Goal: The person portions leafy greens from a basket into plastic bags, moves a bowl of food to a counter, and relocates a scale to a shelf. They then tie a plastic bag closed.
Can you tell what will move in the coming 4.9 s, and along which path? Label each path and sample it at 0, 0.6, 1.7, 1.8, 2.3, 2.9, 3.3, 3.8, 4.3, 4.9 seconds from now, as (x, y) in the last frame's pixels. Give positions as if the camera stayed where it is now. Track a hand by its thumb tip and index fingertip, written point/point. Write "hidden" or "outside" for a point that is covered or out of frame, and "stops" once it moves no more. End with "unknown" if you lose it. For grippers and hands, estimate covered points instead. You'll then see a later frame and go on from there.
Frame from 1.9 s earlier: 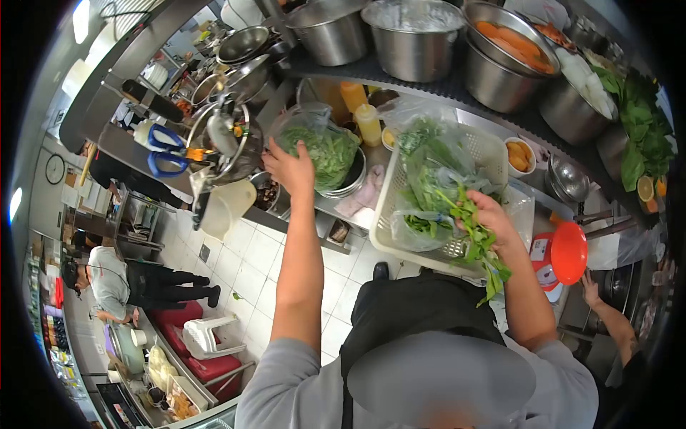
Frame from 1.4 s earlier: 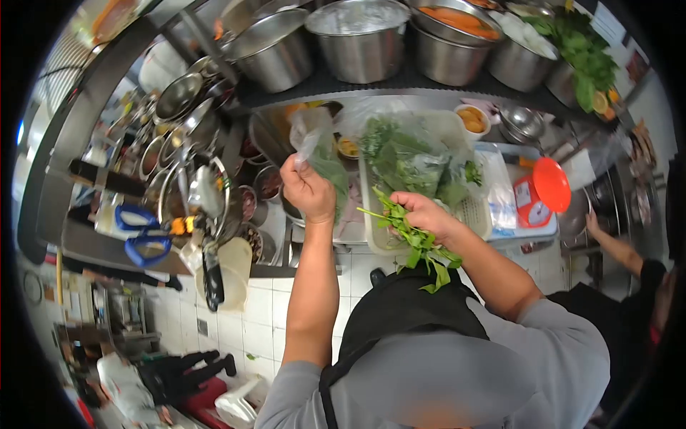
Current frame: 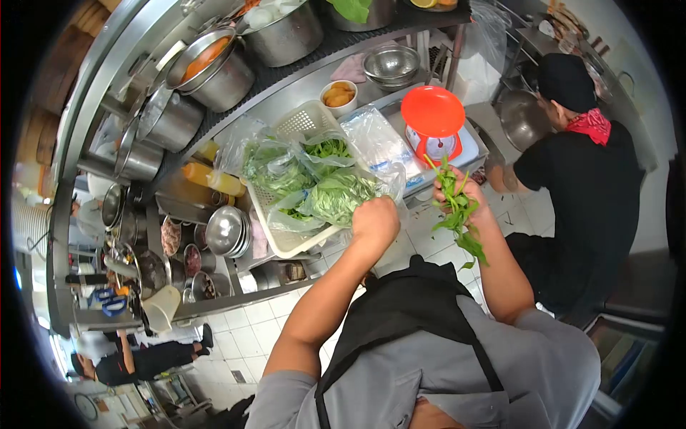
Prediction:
clear plastic bag of leafy greens: (345, 194) (327, 202) (306, 194) (305, 188) (325, 193) stops
bunch of leafy green stems: (458, 210) (369, 202) hidden hidden hidden hidden hidden hidden hidden hidden
white paper bowl of fried food: (339, 97) (339, 97) (339, 97) (339, 97) (339, 97) (353, 88) (367, 81) (310, 301) (283, 393) (234, 398)
left hand: (401, 212)/(380, 209) (337, 207)/(339, 206) (263, 178)/(272, 188) (259, 178)/(270, 189) (379, 90)/(382, 93) (337, 93)/(332, 94) (352, 100)/(358, 102) (305, 332)/(313, 337) (293, 408)/(300, 407) (249, 412)/(252, 410)
right hand: (452, 188)/(440, 171) (350, 171)/(342, 173) (325, 189)/(325, 189) (319, 178)/(319, 175) (449, 118)/(451, 118) (532, 147)/(534, 150) (525, 180)/(527, 180) (464, 230)/(467, 228) (259, 357)/(267, 355) (228, 386)/(230, 383)

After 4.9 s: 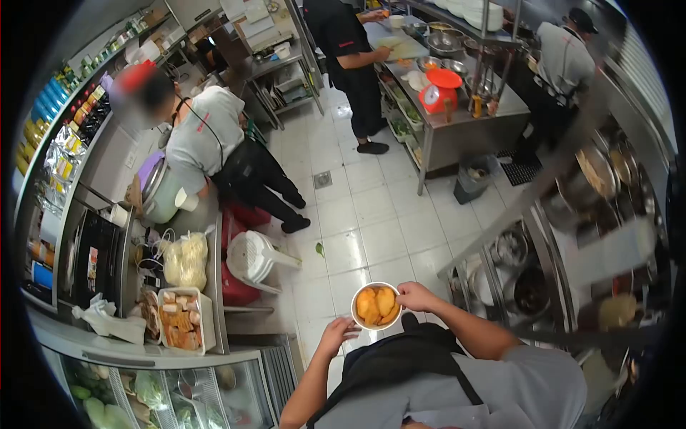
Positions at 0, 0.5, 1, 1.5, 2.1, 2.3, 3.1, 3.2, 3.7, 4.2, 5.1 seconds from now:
white paper bowl of fried food: (376, 306) (329, 159) (262, 96) (233, 103) (227, 100) (227, 100) hidden hidden hidden hidden hidden
left hand: (348, 320)/(352, 323) (292, 327)/(295, 332) (270, 244)/(275, 248) (280, 182)/(288, 183) (326, 187)/(337, 182) (352, 189)/(363, 186) (404, 320)/(411, 318) (401, 339)/(408, 337) (437, 413)/(437, 406) outside outside
right hand: (398, 300)/(401, 302) (343, 160)/(343, 163) (269, 95)/(270, 97) (237, 100)/(239, 102) (272, 137)/(274, 138) (291, 147)/(293, 145) (285, 215)/(285, 211) (283, 219)/(282, 215) (353, 423)/(353, 422) (346, 403)/(345, 404) unknown

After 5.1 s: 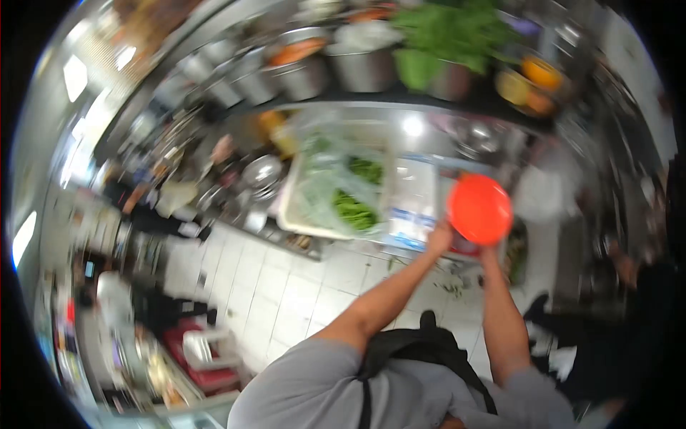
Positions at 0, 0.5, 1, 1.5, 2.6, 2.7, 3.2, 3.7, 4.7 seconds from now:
red kitchen scale: (477, 213) (354, 289) (203, 340) (151, 327) hidden hidden hidden hidden hidden
left hand: (449, 225)/(444, 221) (330, 308)/(341, 288) (203, 360)/(210, 347) (160, 360)/(166, 349) (93, 402)/(93, 403) (93, 404)/(93, 405) unknown
right hand: (487, 219)/(485, 212) (387, 280)/(384, 269) (217, 334)/(217, 326) (158, 319)/(160, 318) (85, 393)/(86, 396) unknown

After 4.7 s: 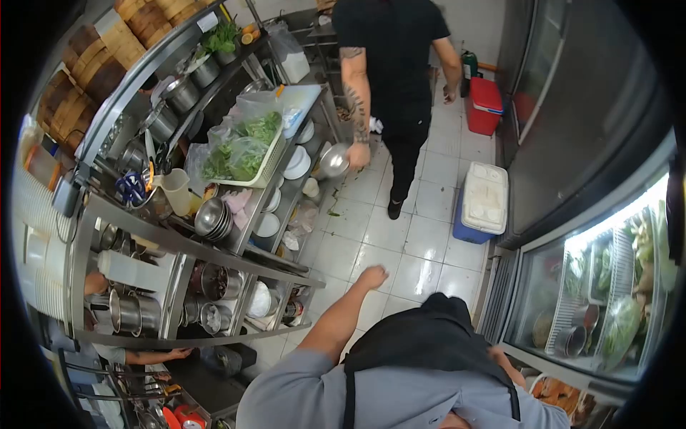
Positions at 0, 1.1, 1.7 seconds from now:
pack of clear plastic bags: (274, 104) (269, 91) (294, 128)
left hand: (388, 273)/(382, 273) (324, 220)/(323, 226) (313, 151)/(320, 150)
right hand: (485, 351)/(486, 354) (287, 103)/(294, 100) (326, 148)/(326, 155)

